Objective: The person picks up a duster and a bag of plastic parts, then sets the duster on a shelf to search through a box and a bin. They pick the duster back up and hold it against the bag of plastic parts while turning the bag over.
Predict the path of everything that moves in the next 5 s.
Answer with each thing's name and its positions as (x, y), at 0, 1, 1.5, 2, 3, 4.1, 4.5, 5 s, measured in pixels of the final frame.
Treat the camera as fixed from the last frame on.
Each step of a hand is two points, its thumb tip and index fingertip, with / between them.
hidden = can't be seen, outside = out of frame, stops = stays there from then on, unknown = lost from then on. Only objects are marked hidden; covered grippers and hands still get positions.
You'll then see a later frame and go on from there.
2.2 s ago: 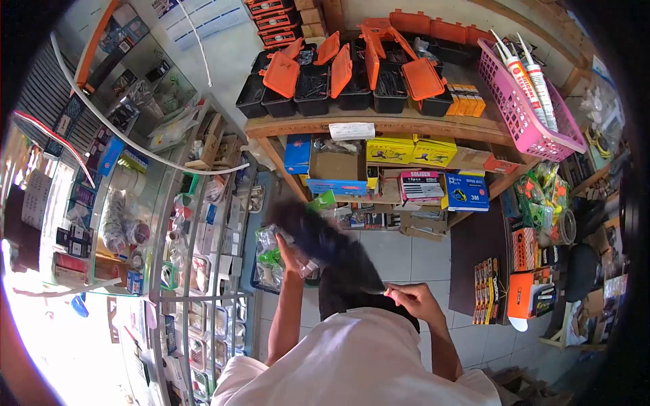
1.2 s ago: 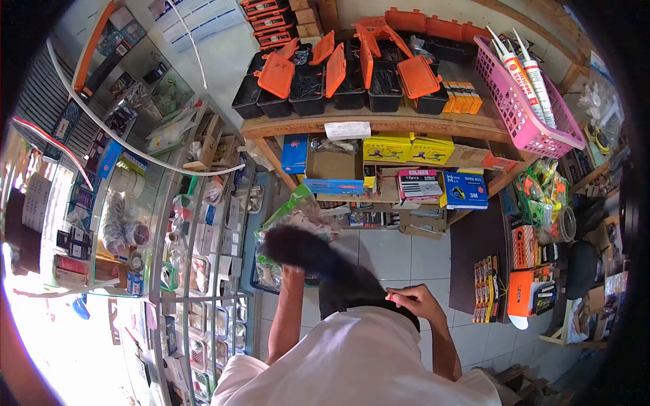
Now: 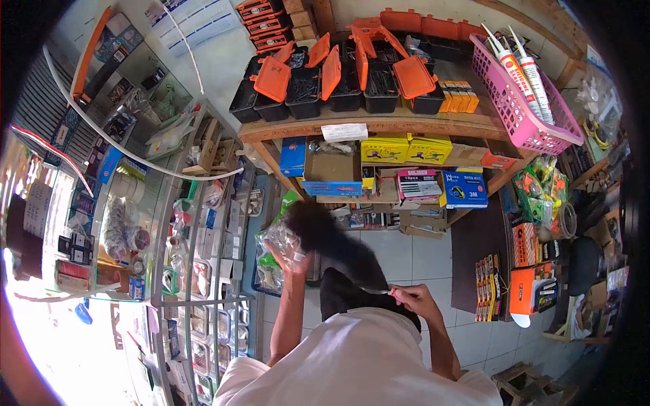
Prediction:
black feather duster with pink handle: (340, 247) (351, 228) (336, 232) (420, 79) (384, 73) stops
clear bag of white plastic parts with green header: (289, 235) (305, 242) (303, 247) (322, 234) (324, 213) hidden hidden hidden
left hand: (269, 240)/(288, 219) (275, 233)/(309, 218) (272, 240)/(305, 226) (284, 230)/(326, 217) (288, 201)/(326, 199) (332, 129)/(329, 122) (324, 132)/(319, 124) (296, 254)/(294, 252)
right hand: (397, 294)/(391, 294) (402, 282)/(396, 284) (399, 280)/(393, 280) (448, 174)/(439, 158) (351, 225)/(347, 227) (377, 225)/(372, 223) (393, 240)/(388, 237) (392, 261)/(388, 262)

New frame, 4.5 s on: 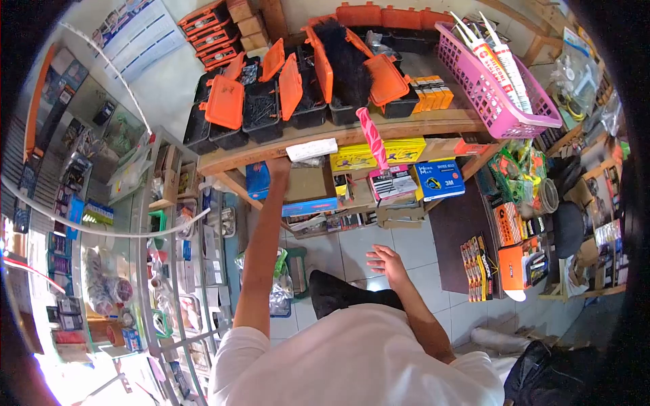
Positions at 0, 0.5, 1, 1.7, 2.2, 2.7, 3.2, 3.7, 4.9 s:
black feather duster with pink handle: (349, 76) (349, 76) (349, 76) (349, 76) (349, 76) (349, 76) (349, 76) (352, 89) (313, 305)
clear bag of white plastic parts with green header: hidden (260, 276) (260, 276) (249, 278) (261, 273) (322, 278) (313, 275) (308, 277) (263, 261)
left hand: (287, 147)/(282, 138) (281, 276)/(278, 274) (266, 281)/(269, 282) (249, 269)/(248, 270) (257, 288)/(258, 281) (282, 280)/(301, 271) (293, 287)/(305, 275) (280, 283)/(298, 269) (262, 273)/(268, 258)
right hand: (378, 250)/(372, 247) (380, 269)/(375, 270) (359, 279)/(359, 280) (355, 281)/(356, 283) (346, 276)/(344, 276) (350, 281)/(338, 275) (375, 215)/(369, 209) (397, 183)/(375, 173) (379, 323)/(376, 312)

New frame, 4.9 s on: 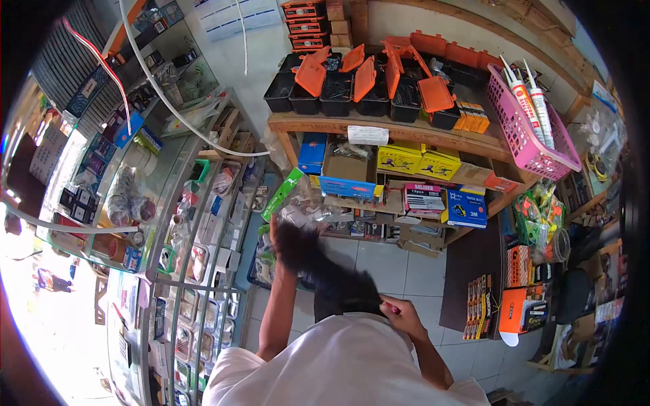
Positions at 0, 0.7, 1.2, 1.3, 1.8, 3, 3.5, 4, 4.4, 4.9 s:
black feather duster with pink handle: (327, 272) (344, 248) (330, 263) (335, 251) (330, 239) (358, 224) (351, 233) (349, 240) (332, 262) (403, 200)
clear bag of white plastic parts with green header: (300, 211) (293, 213) (300, 212) (300, 210) (320, 212) (317, 223) (309, 216) (300, 216) (293, 210) (337, 231)
left hand: (293, 224)/(304, 211) (273, 214)/(294, 203) (275, 217)/(298, 207) (278, 216)/(302, 205) (277, 222)/(304, 206) (289, 215)/(318, 205) (280, 215)/(311, 203) (271, 219)/(301, 206) (266, 220)/(295, 206) (302, 226)/(337, 216)
right hand: (383, 306)/(382, 296) (382, 305)/(383, 293) (382, 305)/(382, 292) (381, 303)/(382, 291) (375, 293)/(376, 281) (386, 284)/(387, 272) (389, 289)/(388, 278) (388, 297)/(388, 287) (383, 301)/(382, 291) (392, 267)/(390, 266)

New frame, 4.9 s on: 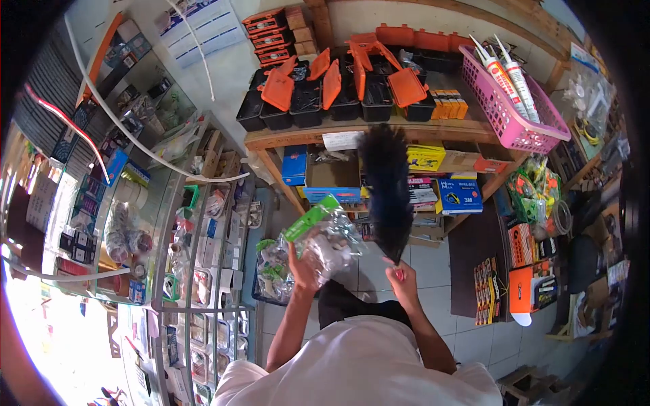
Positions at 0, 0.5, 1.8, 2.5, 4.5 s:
black feather duster with pink handle: (389, 201) (361, 176) (350, 258) (356, 242) (345, 251)
clear bag of white plastic parts with green header: (325, 242) (357, 246) (310, 211) (311, 226) (304, 227)
left hand: (290, 241)/(323, 227) (334, 252)/(358, 251) (302, 232)/(305, 224) (299, 232)/(315, 221) (273, 241)/(303, 225)
right hand: (386, 269)/(385, 268) (376, 256)/(382, 262) (398, 306)/(399, 300) (394, 295)/(392, 299) (394, 303)/(393, 298)

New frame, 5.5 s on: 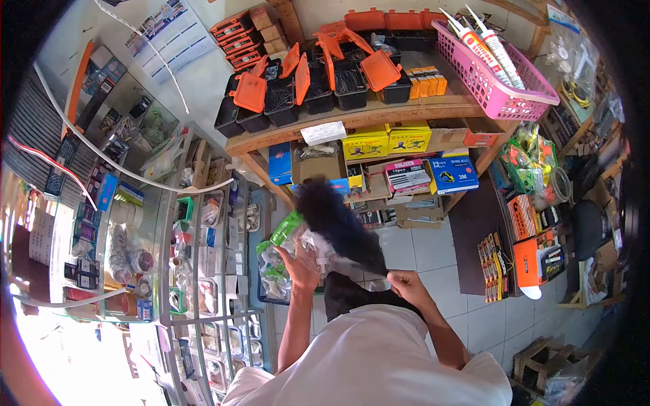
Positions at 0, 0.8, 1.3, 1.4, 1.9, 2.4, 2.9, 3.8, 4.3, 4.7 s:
black feather duster with pink handle: (343, 231) (329, 195) (354, 72) (355, 71) (355, 76) stops
clear bag of white plastic parts with green header: (307, 246) (302, 233) (310, 235) (305, 237) (301, 220) (313, 159) (326, 164) (318, 165) stops
left hand: (275, 247)/(299, 231) (268, 250)/(295, 229) (278, 248)/(298, 230) (274, 252)/(293, 235) (291, 223)/(298, 216) (304, 151)/(310, 150) (325, 166)/(323, 168) (297, 259)/(295, 255) (286, 245)/(275, 237) (287, 248)/(276, 226)
right hand: (390, 276)/(396, 289) (378, 258)/(380, 268) (365, 98)/(356, 101) (379, 104)/(364, 104) (336, 221)/(336, 219) (347, 185)/(357, 181) (339, 188)/(346, 185) (348, 212)/(358, 206) (349, 267)/(356, 265) (385, 267)/(389, 264)

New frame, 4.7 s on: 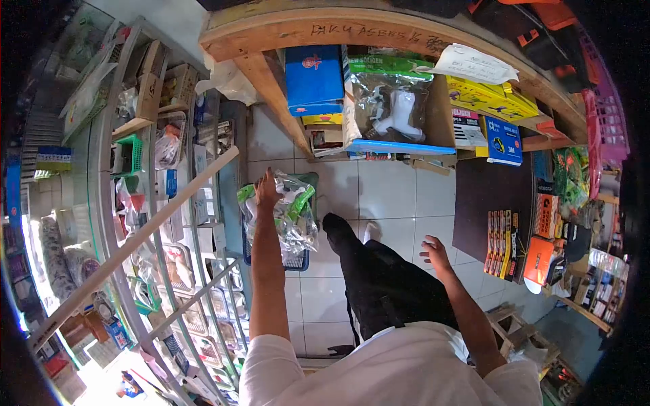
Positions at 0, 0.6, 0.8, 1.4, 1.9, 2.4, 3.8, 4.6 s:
black feather duster with pink handle: (592, 127) (592, 127) (592, 127) (602, 137) (422, 251) (392, 279) (382, 254) (369, 252)
clear bag of white plastic parts with green header: (286, 203) (287, 220) (298, 247) (390, 266) (424, 230) (389, 212) (382, 242) (371, 241)
left hand: (284, 196)/(268, 165) (278, 228)/(271, 216) (284, 265)/(292, 252) (350, 282)/(358, 246) (350, 251)/(386, 209) (305, 254)/(351, 212) (288, 284)/(327, 224) (273, 289)/(315, 224)
right hand: (424, 244)/(425, 236) (441, 233)/(436, 225) (541, 189)/(519, 170) (548, 308)/(550, 275) (472, 319)/(470, 313) (460, 326)/(457, 312) (460, 302)/(466, 302) (449, 306)/(449, 297)

